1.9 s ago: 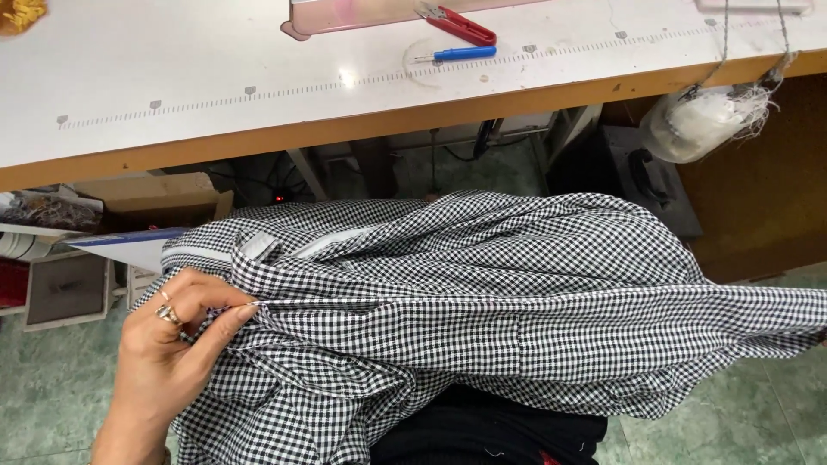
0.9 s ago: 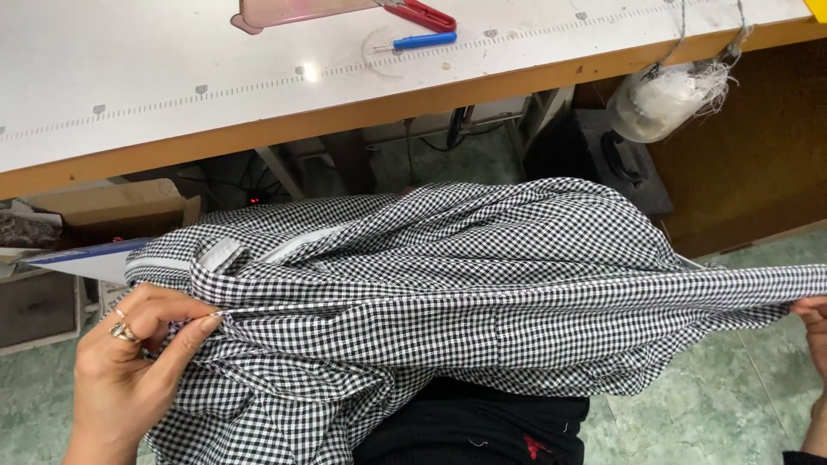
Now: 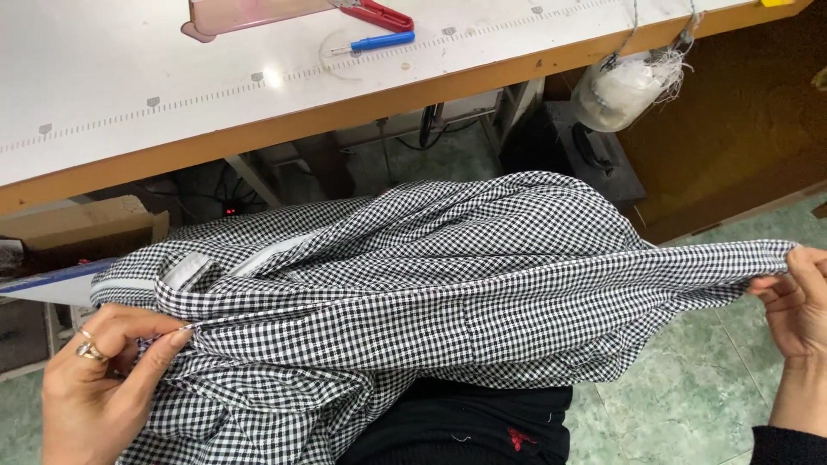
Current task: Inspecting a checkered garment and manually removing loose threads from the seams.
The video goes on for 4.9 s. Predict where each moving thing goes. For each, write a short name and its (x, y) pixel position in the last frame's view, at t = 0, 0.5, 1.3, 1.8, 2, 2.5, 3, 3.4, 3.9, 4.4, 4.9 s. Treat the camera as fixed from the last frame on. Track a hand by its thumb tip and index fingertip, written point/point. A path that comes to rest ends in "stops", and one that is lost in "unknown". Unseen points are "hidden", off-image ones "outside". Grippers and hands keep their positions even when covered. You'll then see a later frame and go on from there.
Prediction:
black and white checkered garment: (385, 304) (386, 307) (310, 321) (274, 338) (269, 338) (263, 343) (268, 332) (262, 334) (270, 329) (276, 326) (284, 318)
left hand: (181, 331)/(180, 336) (183, 339)/(180, 343) (177, 351)/(177, 349) (169, 362)/(165, 359) (164, 365)/(165, 365) (161, 377)/(167, 360) (181, 359)/(181, 340) (208, 350)/(210, 332) (223, 349)/(220, 324) (242, 345)/(211, 321) (241, 350)/(220, 356)
right hand: (788, 253)/(790, 259) (762, 219)/(740, 215) (305, 348)/(291, 316) (183, 389)/(192, 343) (187, 372)/(187, 350) (212, 354)/(213, 352) (250, 328)/(251, 324) (231, 357)/(205, 318) (239, 334)/(232, 325) (261, 321)/(253, 317) (273, 322)/(270, 317)

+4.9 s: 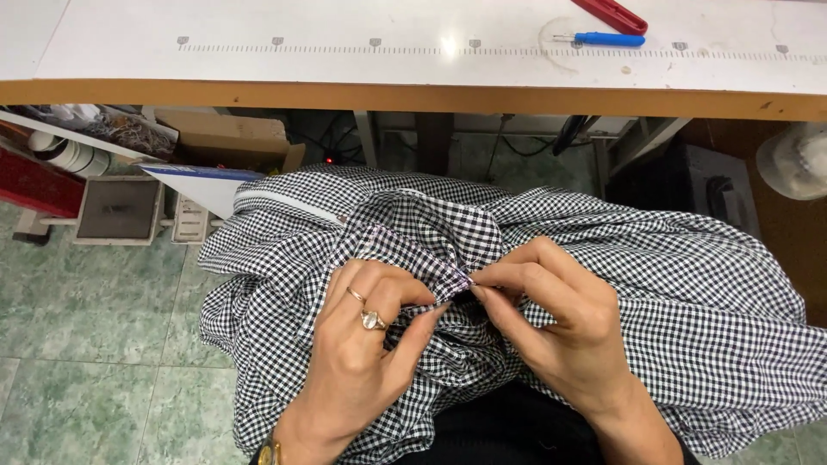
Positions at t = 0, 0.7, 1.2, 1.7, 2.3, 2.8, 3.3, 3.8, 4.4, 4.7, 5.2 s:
left hand: (439, 302)/(424, 301) (445, 299)/(447, 309) (449, 304)/(448, 296) (459, 306)/(455, 309) (460, 307)/(451, 314) (454, 318)/(454, 318) (457, 313)/(452, 321) (449, 313)/(450, 313) (469, 330)/(457, 324) (448, 304)/(448, 287) (465, 322)/(459, 310)
right hand: (475, 286)/(476, 281) (475, 301)/(477, 291) (479, 302)/(478, 295) (482, 305)/(479, 296) (482, 308)/(488, 299) (485, 313)/(486, 306) (482, 312)/(487, 305) (480, 316)/(481, 300) (482, 308)/(487, 301) stops

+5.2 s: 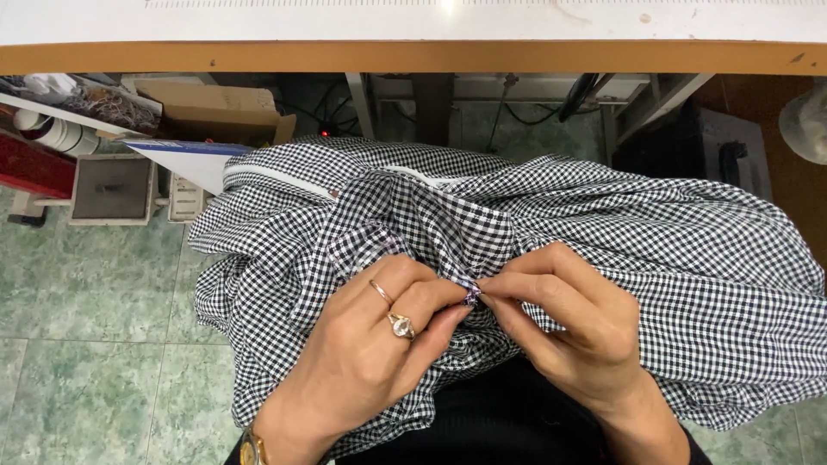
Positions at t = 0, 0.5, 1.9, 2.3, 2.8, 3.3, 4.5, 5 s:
left hand: (463, 308)/(457, 294) (466, 306)/(454, 297) (462, 286)/(457, 277) (450, 277)/(461, 259) (452, 274)/(447, 265) (458, 278)/(459, 269) (442, 249)/(451, 253) (469, 265)/(473, 259)
right hand: (482, 292)/(486, 285) (484, 294)/(486, 285) (483, 296)/(485, 287) (483, 296)/(486, 287) (493, 288)/(494, 281) (495, 291)/(495, 283) (502, 286)/(504, 277) (501, 285)/(502, 277)

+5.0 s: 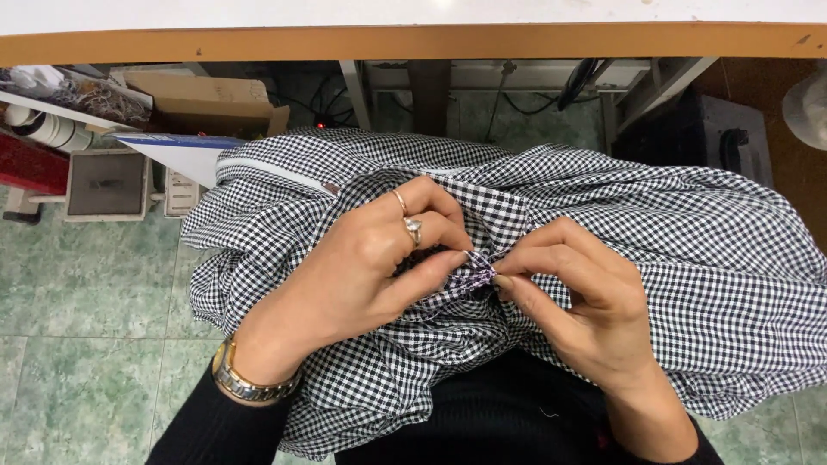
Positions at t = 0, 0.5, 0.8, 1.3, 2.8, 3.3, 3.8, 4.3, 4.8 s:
left hand: (465, 257)/(469, 251) (445, 256)/(472, 259) (456, 282)/(465, 274) (461, 277)/(456, 271) (462, 293)/(462, 281) (454, 275)/(448, 272) (451, 276)/(442, 274) (458, 283)/(459, 277) (457, 274)/(449, 266)

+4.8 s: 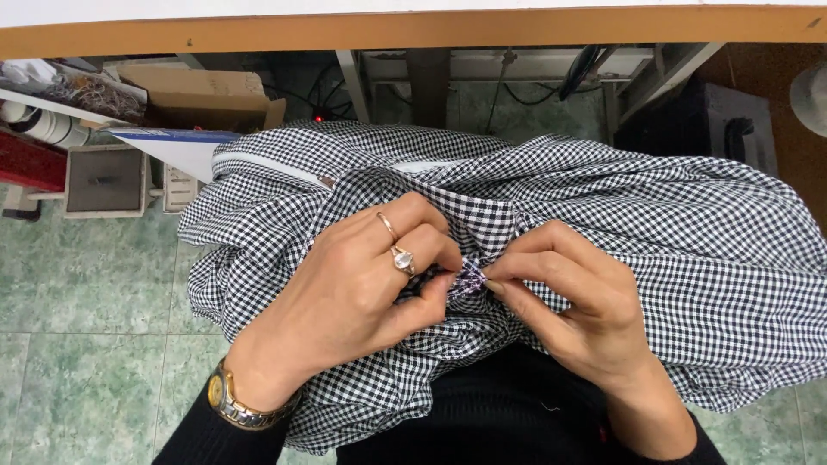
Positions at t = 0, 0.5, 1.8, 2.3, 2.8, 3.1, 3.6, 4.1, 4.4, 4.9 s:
black and white checkered garment: (485, 248) (489, 249) (471, 204) (459, 180) (450, 177) (448, 192) (457, 228) (483, 261) (510, 270) (504, 267)
left hand: (454, 270)/(446, 262) (472, 291)/(464, 247) unknown
right hand: (490, 283)/(489, 275) (494, 277)/(493, 270) (479, 196)/(477, 189) (464, 173)/(461, 170) (463, 170)/(460, 165) (462, 186)/(459, 179) (465, 232)/(461, 228) (485, 284)/(486, 283) (519, 280)/(518, 283) (501, 290)/(501, 293)

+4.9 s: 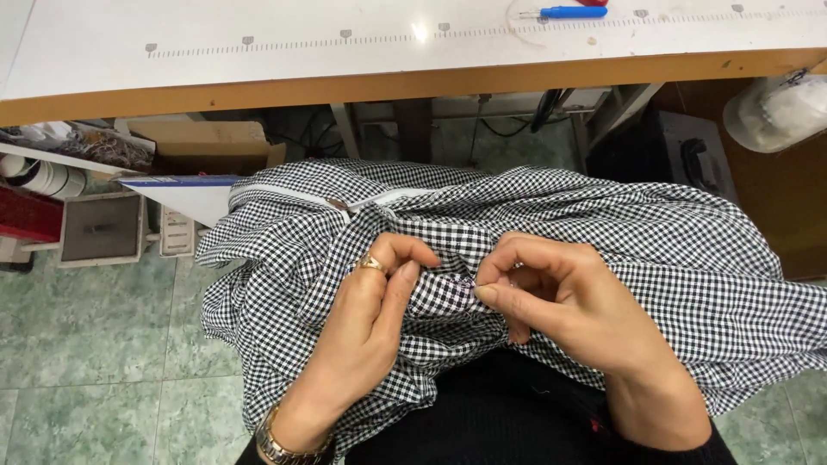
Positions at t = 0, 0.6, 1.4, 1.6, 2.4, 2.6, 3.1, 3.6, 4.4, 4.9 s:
left hand: (413, 265)/(438, 263) (470, 311)/(460, 289) (465, 313)/(461, 289) (466, 317)/(463, 293) (457, 316)/(446, 309) (457, 315)/(447, 308) (467, 318)/(457, 301) (437, 301)/(428, 294) (389, 309)/(391, 299) (378, 296)/(375, 285)
right hand: (479, 293)/(480, 296) (476, 301)/(479, 306) (474, 312)/(478, 313) (476, 315)/(475, 312) (474, 325)/(471, 306) (474, 321)/(469, 306) (476, 314)/(474, 309) (526, 276)/(514, 258) (510, 285)/(484, 254) (569, 264)/(555, 257)

